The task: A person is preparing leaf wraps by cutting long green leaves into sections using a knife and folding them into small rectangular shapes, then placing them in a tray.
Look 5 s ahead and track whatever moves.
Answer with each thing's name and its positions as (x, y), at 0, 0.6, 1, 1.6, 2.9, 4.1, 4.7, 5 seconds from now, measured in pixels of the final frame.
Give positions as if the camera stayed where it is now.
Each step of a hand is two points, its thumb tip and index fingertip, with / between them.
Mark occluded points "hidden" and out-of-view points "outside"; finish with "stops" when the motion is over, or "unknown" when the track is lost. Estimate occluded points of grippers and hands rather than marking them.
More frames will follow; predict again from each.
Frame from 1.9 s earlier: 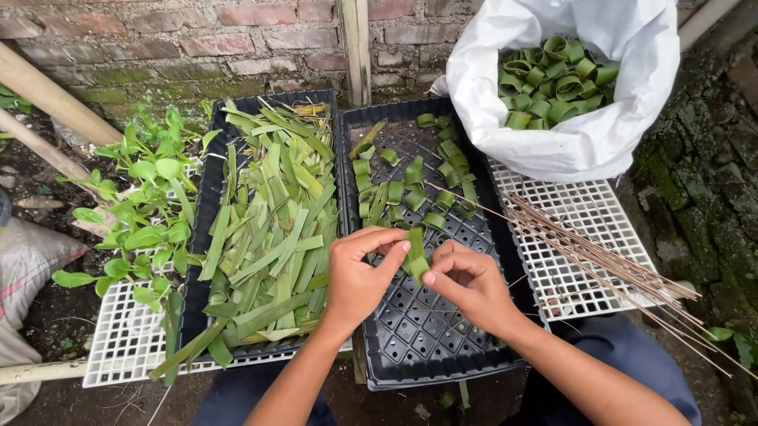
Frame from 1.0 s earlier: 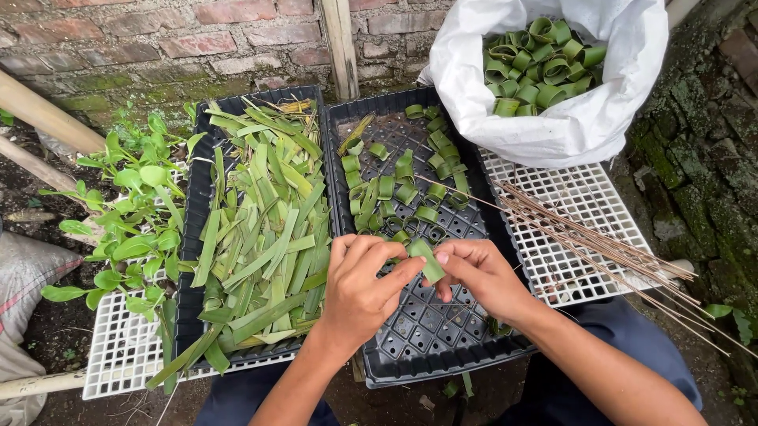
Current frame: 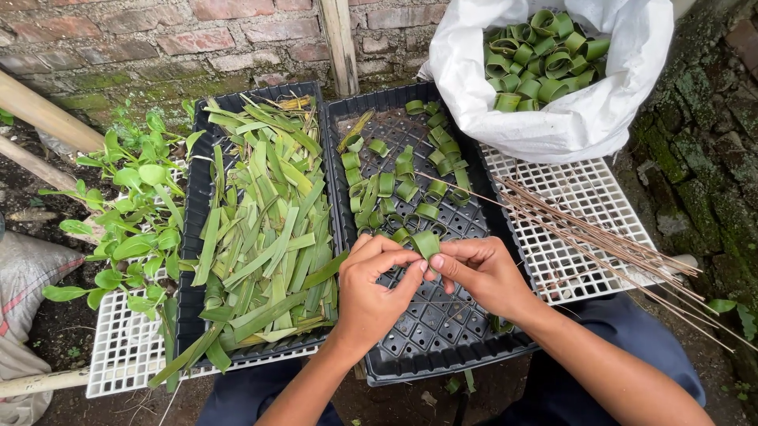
green leaf strip: (425, 245) (425, 244) (429, 243) (418, 250) (364, 255) (398, 271) (397, 272) (398, 280)
thin wooden stick: hidden hidden hidden hidden (514, 287) (460, 274) (490, 273) (490, 274)
left hand: (421, 259)/(422, 264) (420, 257)/(426, 270) (422, 260)/(427, 258) (418, 254)/(421, 257) (369, 263)/(369, 252) (402, 287)/(403, 268) (400, 287)/(401, 269) (396, 283)/(404, 270)
right hand: (431, 261)/(419, 250) (433, 262)/(422, 241) (433, 262)/(422, 257) (427, 264)/(424, 259) (452, 316)/(459, 317) (418, 271)/(409, 273) (414, 282)/(415, 284) (413, 287)/(415, 296)

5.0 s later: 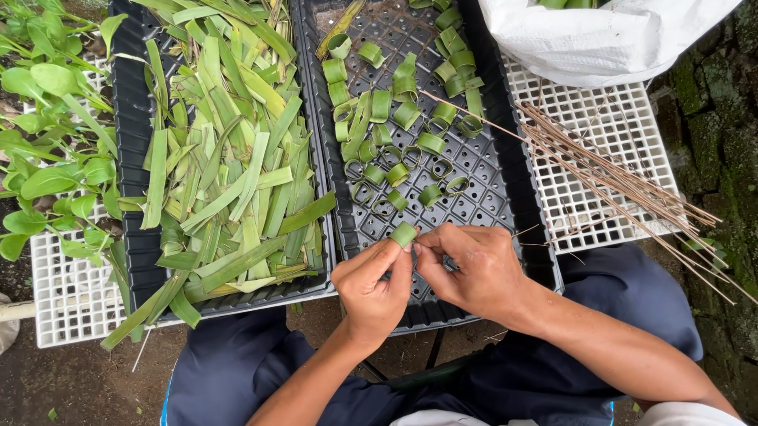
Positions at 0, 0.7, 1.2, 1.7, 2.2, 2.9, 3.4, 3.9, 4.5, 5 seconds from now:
green leaf strip: (404, 234) (402, 237) (400, 215) (408, 220) (409, 223) (411, 239) (410, 234) (412, 233) (407, 227) (411, 234)
thin wooden stick: (521, 232) (518, 245) (525, 234) (533, 245) (535, 246) hidden hidden hidden hidden hidden
left hand: (403, 239)/(414, 224) (400, 243)/(415, 238) (395, 232)/(403, 210) (403, 237)/(411, 211) (404, 240)/(409, 228) (406, 253)/(414, 247) (404, 245)/(413, 238) (402, 242)/(415, 236) (408, 236)/(413, 243) (407, 242)/(417, 244)
right hand: (422, 242)/(424, 254) (419, 244)/(418, 253) (419, 224)/(410, 224) (418, 228)/(418, 232) (417, 232)/(420, 239) (411, 244)/(415, 251) (421, 234)/(419, 240) (423, 238)/(418, 244) (421, 230)/(425, 241) (422, 233)/(417, 240)

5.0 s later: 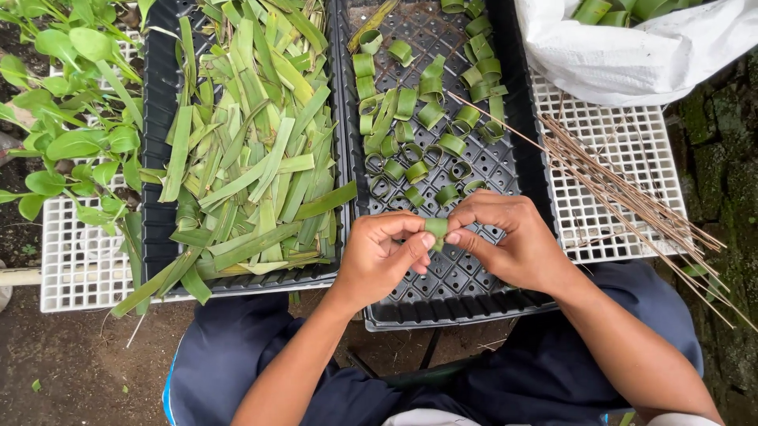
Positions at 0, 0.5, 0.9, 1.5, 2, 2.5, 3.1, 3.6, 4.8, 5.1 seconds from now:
green leaf strip: (436, 230) (423, 211) (421, 211) (422, 220) (407, 206) (429, 231) stops
thin wooden stick: hidden (546, 253) (548, 232) (542, 251) (539, 252) (473, 206) (444, 229) (439, 225) (432, 225) (428, 225)
bunch of green leaf strips: hidden hidden hidden hidden hidden hidden (209, 115) (209, 115) (150, 85) outside
left hand: (432, 237)/(441, 240) (420, 221)/(429, 222) (420, 219)/(429, 218) (424, 227)/(431, 225) (406, 212)/(415, 203) (412, 214)/(413, 195) (429, 228)/(441, 232) (354, 161)/(340, 204) (165, 95)/(102, 82) (27, 62)/outside
right hand: (447, 230)/(442, 236) (444, 218)/(445, 237) (444, 219)/(439, 225) (445, 215)/(440, 231) (452, 216)/(452, 240) (474, 193)/(468, 207) (454, 229)/(441, 228) (452, 234)/(446, 226) (440, 231)/(435, 226) (436, 233)/(432, 227)

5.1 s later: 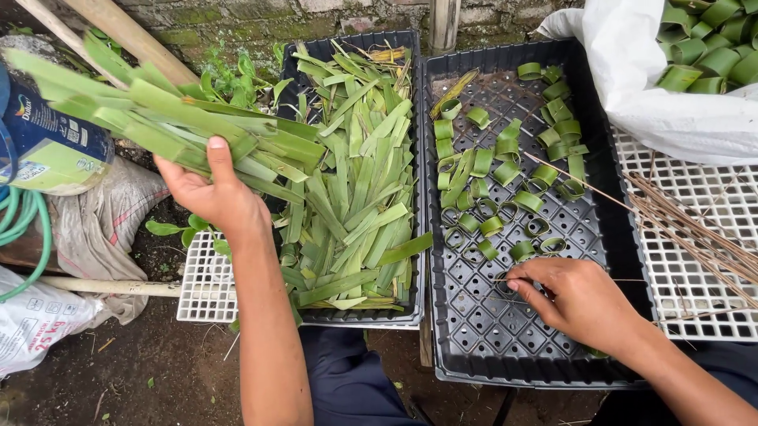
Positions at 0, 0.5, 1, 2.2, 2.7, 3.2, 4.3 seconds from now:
bunch of green leaf strips: (184, 124) (354, 188) stops
left hand: (214, 142)/(153, 155) (338, 198)/(327, 170) (393, 217)/(359, 240) unknown
right hand: (513, 288)/(509, 281) (513, 290)/(508, 282) (511, 291)/(506, 282) (474, 264)/(475, 264) (373, 176)/(379, 172) (383, 173)/(389, 176) (431, 202)/(437, 211)

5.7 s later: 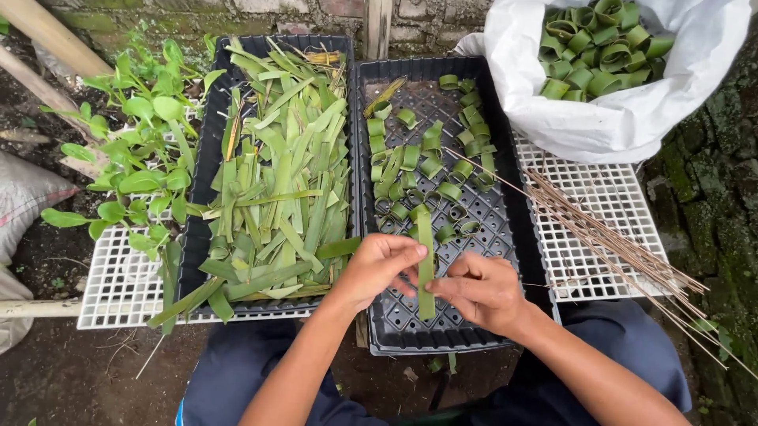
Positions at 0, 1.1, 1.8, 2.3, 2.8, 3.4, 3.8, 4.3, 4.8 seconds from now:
green leaf strip: (425, 263) (428, 256) (434, 258) (438, 250) (435, 254) (439, 248) stops
left hand: (424, 249)/(428, 256) (412, 236)/(425, 234) (419, 255)/(437, 257) (427, 258)/(429, 252) (430, 259)/(437, 252) (438, 266)/(437, 260) (432, 257)/(441, 260) (431, 258)/(442, 257) (433, 257)/(440, 253)
right hand: (434, 284)/(430, 288) (436, 268)/(441, 272) (441, 263)/(433, 268) (442, 264)/(433, 264) (436, 270)/(429, 265) (444, 265)/(439, 254) (442, 261)/(443, 237) (435, 264)/(434, 249) (438, 263)/(440, 266)

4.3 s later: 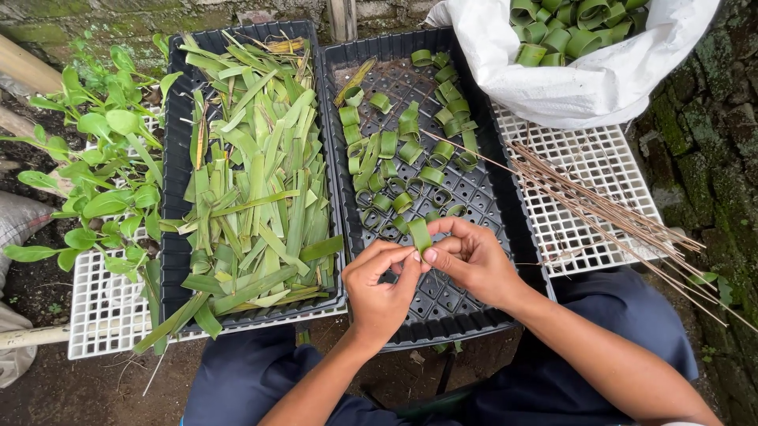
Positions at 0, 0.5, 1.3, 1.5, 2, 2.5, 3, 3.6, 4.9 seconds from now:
green leaf strip: (420, 234) (424, 235) (423, 234) (425, 236) (415, 242) (421, 240) (404, 231) (417, 240) (424, 248)
left hand: (415, 251)/(425, 249) (418, 248)/(425, 243) (424, 248)/(431, 252) (423, 250)/(432, 254) (415, 243)/(419, 251) (430, 253)/(428, 242) (413, 244)/(414, 237) (421, 257)/(423, 244) (422, 255)/(434, 250)
right hand: (421, 254)/(420, 238) (424, 254)/(427, 257) (426, 255)/(423, 245) (426, 256)/(425, 252) (424, 261)/(423, 259) (428, 261)/(428, 261) (452, 242)/(427, 232) (440, 252)/(434, 249) (442, 259)/(438, 265)

